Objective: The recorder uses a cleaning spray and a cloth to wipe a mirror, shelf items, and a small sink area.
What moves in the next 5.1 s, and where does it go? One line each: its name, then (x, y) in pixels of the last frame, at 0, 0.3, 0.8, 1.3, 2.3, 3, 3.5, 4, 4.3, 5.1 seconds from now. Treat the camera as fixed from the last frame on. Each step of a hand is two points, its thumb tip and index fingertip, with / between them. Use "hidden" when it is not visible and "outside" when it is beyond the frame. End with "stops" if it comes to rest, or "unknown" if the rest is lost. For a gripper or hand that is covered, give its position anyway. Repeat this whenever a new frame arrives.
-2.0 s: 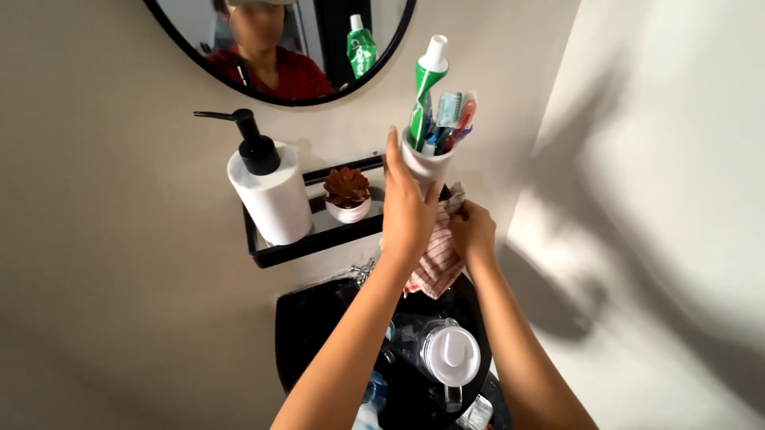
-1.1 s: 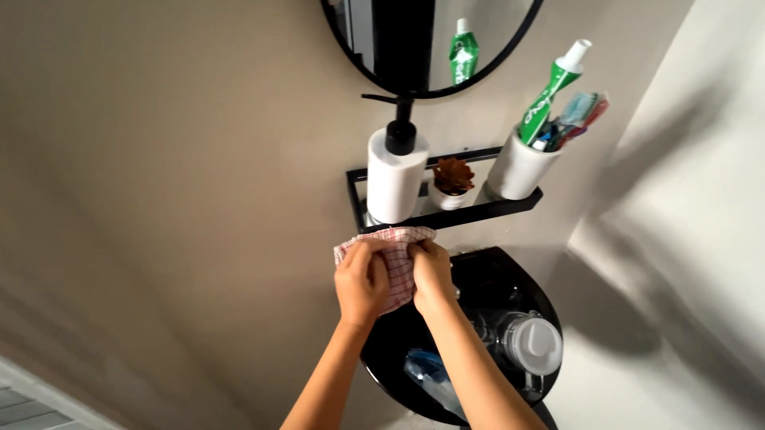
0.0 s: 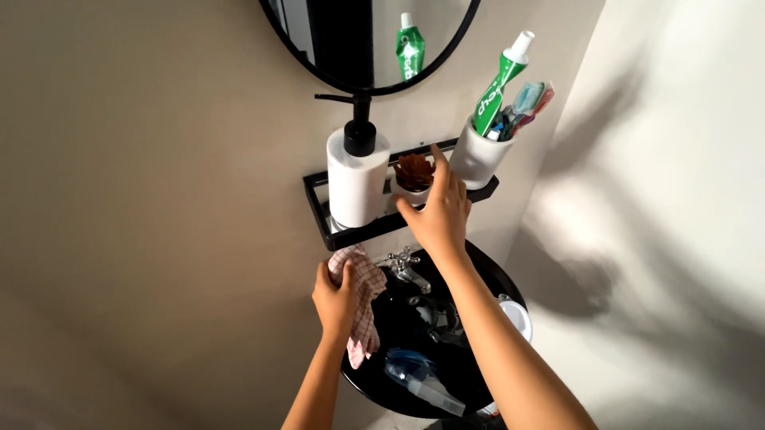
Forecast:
pink checkered cloth: (362, 299) (361, 301) (381, 292) (459, 282) (444, 254) stops
clear pitcher with white lid: (508, 320) (508, 320) (508, 320) (508, 320) (508, 320) (480, 322) (488, 299) (483, 301) (488, 300) (532, 302)
tinted glass mug: hidden hidden hidden hidden (404, 321) (403, 318) (396, 311) (385, 311) (369, 303) (428, 307)
left hand: (351, 264)/(340, 263) (353, 273)/(339, 270) (372, 265)/(366, 263) (422, 277)/(425, 273) (430, 349)/(421, 360) (430, 346)/(422, 350) (421, 334)/(416, 336) (412, 331)/(407, 330) (398, 317)/(401, 317) (408, 299)/(410, 329)
right hand: (399, 198)/(434, 150) (411, 195)/(439, 155) (403, 272)/(408, 237) (454, 282)/(479, 252) (491, 303)/(486, 293) (455, 401)/(463, 385) (469, 352)/(460, 347) (458, 328)/(449, 328) (464, 318)/(452, 322) (538, 299)/(530, 292)

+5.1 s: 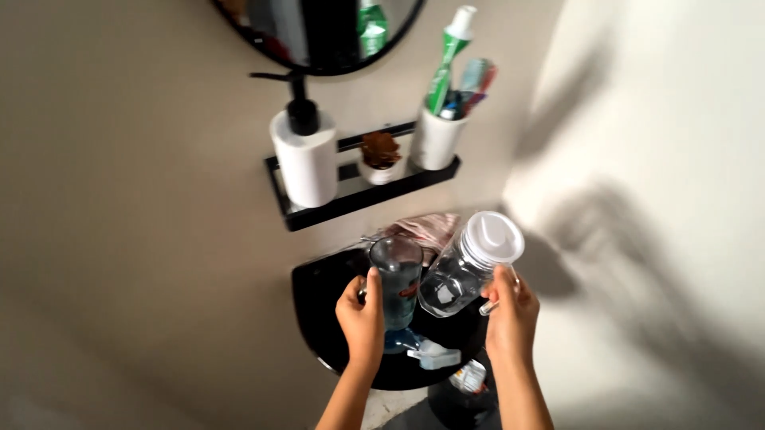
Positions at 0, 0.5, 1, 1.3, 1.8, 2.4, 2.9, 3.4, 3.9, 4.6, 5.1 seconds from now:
clear pitcher with white lid: (467, 268) (750, 381) outside hidden hidden hidden hidden hidden hidden hidden hidden
tinted glass mug: (396, 282) (579, 313) (658, 355) outside hidden hidden hidden hidden hidden hidden hidden
left hand: (373, 274)/(376, 302) (546, 295)/(546, 327) (633, 329)/(621, 366) outside unknown
right hand: (498, 271)/(492, 265) outside outside unknown

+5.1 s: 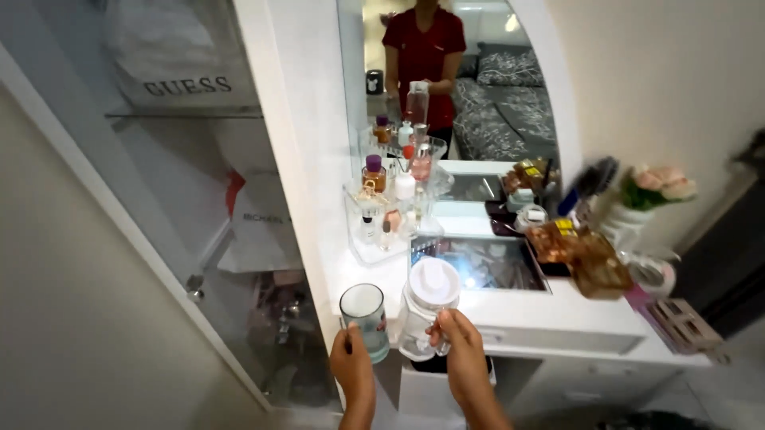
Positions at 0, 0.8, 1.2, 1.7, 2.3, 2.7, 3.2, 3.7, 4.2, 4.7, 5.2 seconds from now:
clear pitcher with white lid: (427, 311) (394, 252) (393, 247) (396, 250) (396, 255) (396, 255) hidden hidden hidden hidden hidden
tinted glass mug: (365, 321) (354, 260) (358, 265) (361, 269) (358, 273) (358, 273) hidden hidden hidden hidden hidden
left hand: (350, 325)/(361, 348) (346, 276)/(351, 291) (350, 280)/(356, 293) (359, 287)/(364, 297) (393, 322)/(391, 316) (428, 318)/(438, 315) outside unknown
right hand: (445, 312)/(431, 326) (401, 255)/(390, 262) (400, 248)/(390, 259) (396, 260)/(394, 265) (399, 296)/(416, 280) (449, 324)/(462, 310) outside unknown

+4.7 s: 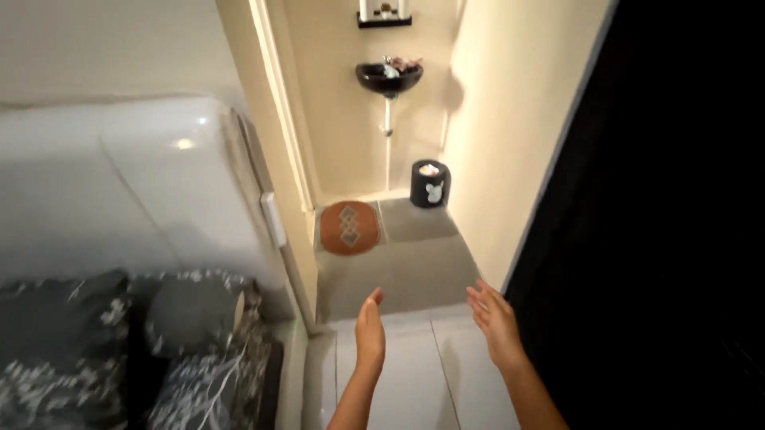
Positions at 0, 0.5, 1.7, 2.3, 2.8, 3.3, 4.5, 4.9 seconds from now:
pink checkered cloth: (404, 63) (404, 63) (404, 63) (407, 64) (409, 72) (374, 72) (349, 79) (352, 79)
blue cleaning spray bottle: (390, 72) (390, 72) (390, 72) (390, 72) (390, 72) (390, 72) (391, 62) (404, 64)
left hand: (369, 303)/(379, 294) (363, 195)/(370, 195) (380, 94)/(380, 91) (367, 77)/(368, 76) (383, 82)/(387, 80) (374, 71)/(373, 74) (352, 78)/(350, 83) (356, 78)/(355, 82)
right hand: (485, 295)/(478, 285) (433, 188)/(429, 187) (419, 79)/(421, 81) (401, 74)/(402, 66) (412, 78)/(408, 75) (392, 74)/(386, 70) (383, 52)/(382, 59) (391, 58)/(394, 65)

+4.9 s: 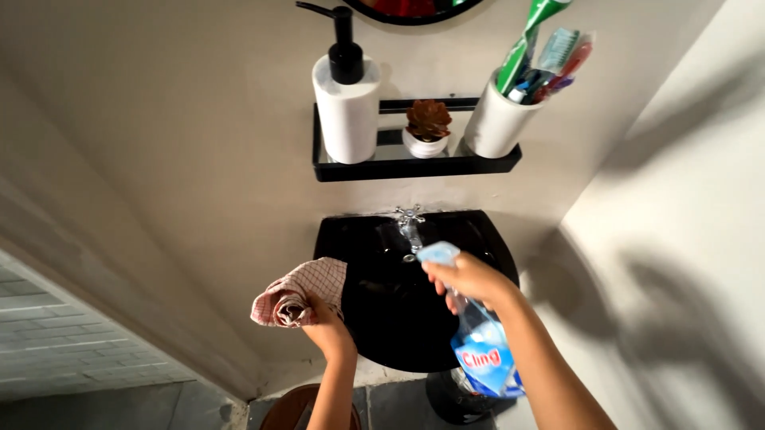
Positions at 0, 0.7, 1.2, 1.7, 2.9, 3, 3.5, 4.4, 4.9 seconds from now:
pink checkered cloth: (299, 295) (390, 271) (446, 321) (437, 301) (456, 222) (473, 215) (499, 210) (381, 252) (355, 220)
blue cleaning spray bottle: (480, 340) (485, 359) (404, 353) (391, 336) (360, 329) (366, 331) stops
left hand: (311, 296)/(312, 292) (393, 291)/(362, 259) (409, 304)/(419, 284) (375, 282)/(394, 264) (336, 278)/(353, 258) (336, 276)/(354, 259) (334, 272)/(353, 256) (331, 272)/(347, 252) (326, 280)/(344, 258)
right hand: (428, 268)/(435, 287) (485, 268)/(471, 273) (436, 293)/(418, 267) (427, 277)/(412, 257) (460, 246)/(454, 237) (467, 240)/(465, 235) (497, 220)/(491, 214) (393, 261)/(383, 241) (363, 251)/(354, 224)

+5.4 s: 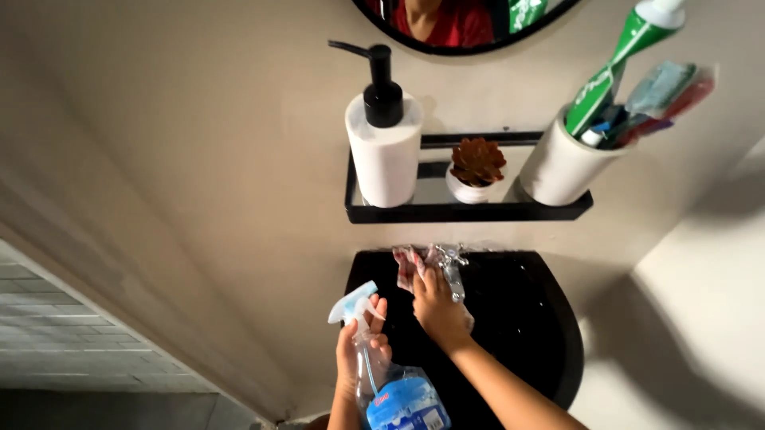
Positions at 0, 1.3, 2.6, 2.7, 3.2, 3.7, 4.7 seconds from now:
pink checkered cloth: (418, 269) (424, 288) (430, 304) (444, 304) (460, 317) (519, 267) (442, 338)
blue cleaning spray bottle: (394, 385) (391, 393) (399, 402) (397, 399) (397, 399) (397, 392) (384, 397)
right hand: (415, 284)/(415, 259) (429, 305)/(417, 293) (455, 299)/(445, 294) (457, 301)/(454, 291) (470, 308)/(456, 308) (516, 287)/(515, 272) (455, 342)/(445, 345)

